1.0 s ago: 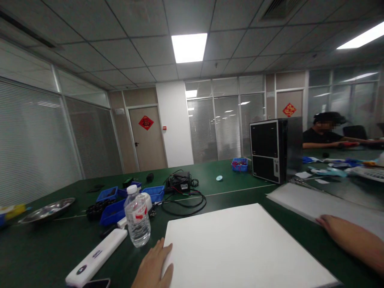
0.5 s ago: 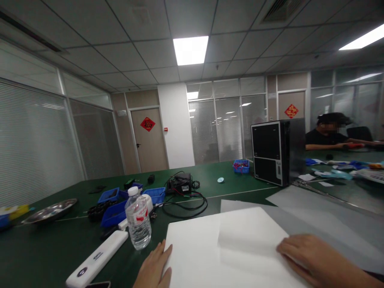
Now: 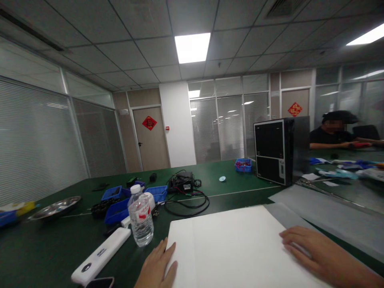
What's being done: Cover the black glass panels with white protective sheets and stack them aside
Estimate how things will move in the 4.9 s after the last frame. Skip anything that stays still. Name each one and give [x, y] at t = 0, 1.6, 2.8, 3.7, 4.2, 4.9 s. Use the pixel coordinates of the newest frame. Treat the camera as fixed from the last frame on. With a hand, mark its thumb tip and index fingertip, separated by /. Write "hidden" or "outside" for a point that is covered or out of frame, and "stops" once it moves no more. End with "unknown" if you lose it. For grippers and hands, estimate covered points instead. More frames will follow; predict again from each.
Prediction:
opaque white sheet: [237, 251] [237, 251] [237, 251] [237, 251] [237, 251] [237, 236]
translucent film sheet: [258, 250] [242, 252] hidden hidden hidden hidden
translucent film sheet: [336, 216] [336, 219] [242, 250] [235, 255] [235, 252] [232, 238]
left hand: [171, 264]/[174, 245] [169, 262]/[172, 243] [174, 259]/[174, 241] [172, 259]/[173, 241] [174, 261]/[174, 241] [165, 252]/[172, 236]
right hand: [287, 249]/[280, 245] [325, 227]/[320, 226] [285, 271]/[268, 252] [281, 258]/[267, 235] [296, 221]/[289, 219] [300, 221]/[295, 225]

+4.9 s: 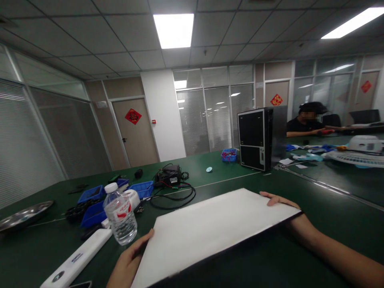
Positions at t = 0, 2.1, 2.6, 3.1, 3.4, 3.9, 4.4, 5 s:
black glass panel: [225, 253] hidden hidden [220, 244] [225, 243] [225, 243] [225, 243] hidden
opaque white sheet: [213, 226] hidden [320, 205] stops
translucent film sheet: [213, 226] hidden hidden hidden hidden [268, 190] [254, 232] [212, 235]
left hand: [144, 249]/[153, 232] [149, 246]/[146, 235] [148, 244]/[149, 237] [155, 261]/[157, 238] [155, 262]/[159, 237] [158, 255]/[164, 244] [151, 250]/[157, 245] [154, 253]/[157, 239]

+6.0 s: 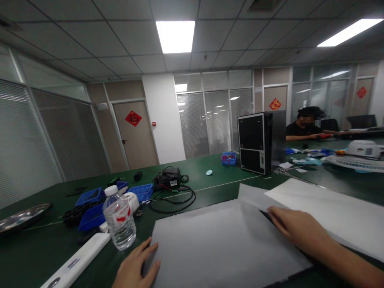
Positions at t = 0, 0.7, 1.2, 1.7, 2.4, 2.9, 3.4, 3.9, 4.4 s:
translucent film sheet: hidden hidden hidden hidden [300, 227] [259, 240] [227, 250] [218, 244] [220, 244]
translucent film sheet: [288, 220] [223, 237] [213, 241] [214, 246] [214, 246] [214, 246] hidden hidden hidden
right hand: [271, 217]/[270, 216] [261, 241]/[250, 231] [259, 253]/[249, 251] [269, 223]/[262, 214] [268, 222]/[265, 220] [257, 232]/[259, 226] [258, 229]/[258, 227] [259, 233]/[254, 232] [268, 219]/[261, 213]

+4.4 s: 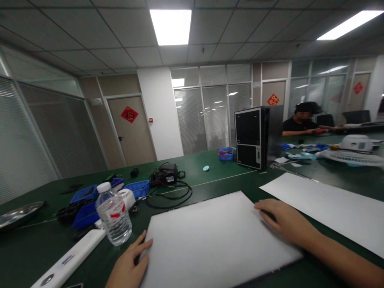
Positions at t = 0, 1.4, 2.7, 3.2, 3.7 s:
opaque white sheet: [324, 205] [237, 234] [209, 238] [214, 228] [211, 225]
left hand: [146, 254]/[152, 240] [149, 255]/[151, 238] [143, 255]/[148, 237] [142, 257]/[148, 237] [131, 262]/[147, 238]
right hand: [262, 213]/[255, 208] [260, 216]/[256, 213] [259, 217]/[254, 210] [264, 207]/[258, 194] [273, 202]/[263, 205]

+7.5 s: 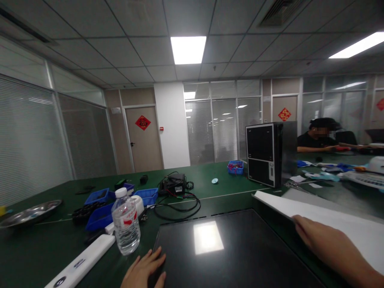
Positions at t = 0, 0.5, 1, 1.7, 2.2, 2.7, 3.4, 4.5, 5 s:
opaque white sheet: [330, 224] [270, 251] [228, 256] stops
translucent film sheet: hidden hidden hidden hidden hidden hidden [343, 223] [272, 248] [247, 253]
translucent film sheet: hidden hidden hidden [338, 226] [280, 248] [248, 254] [240, 257] hidden hidden
left hand: [161, 274]/[166, 256] [161, 272]/[165, 256] [160, 273]/[165, 253] [155, 268]/[162, 250] [155, 267]/[161, 250] [160, 269]/[162, 250] [161, 269]/[167, 257] [158, 271]/[163, 251] [158, 268]/[164, 251]
right hand: [298, 229]/[293, 227] [278, 245]/[275, 245] [280, 244]/[274, 242] [311, 223]/[310, 228] [286, 241]/[285, 241] [281, 254]/[275, 250] [322, 227]/[327, 231] [280, 247]/[274, 238] [279, 258]/[266, 244]

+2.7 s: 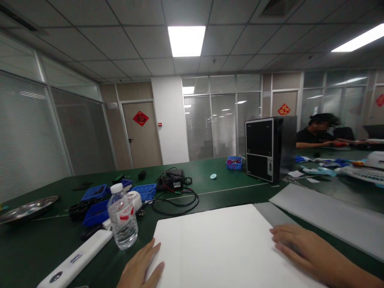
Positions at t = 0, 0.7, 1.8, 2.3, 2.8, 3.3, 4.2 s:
translucent film sheet: hidden hidden hidden hidden [335, 217] [338, 217] [272, 244]
translucent film sheet: hidden [341, 217] [269, 242] [245, 247] [230, 248] [227, 252] [227, 252]
translucent film sheet: [246, 248] [237, 250] hidden hidden hidden hidden hidden
left hand: [157, 264]/[159, 245] [157, 264]/[164, 252] [154, 266]/[160, 246] [155, 263]/[161, 246] [155, 266]/[161, 243] [146, 274]/[159, 246] [156, 265]/[158, 246]
right hand: [279, 248]/[272, 243] [319, 220]/[324, 225] [278, 241]/[271, 232] [277, 252]/[264, 238] [278, 266]/[260, 247] [315, 222]/[316, 223] [289, 231]/[285, 225]

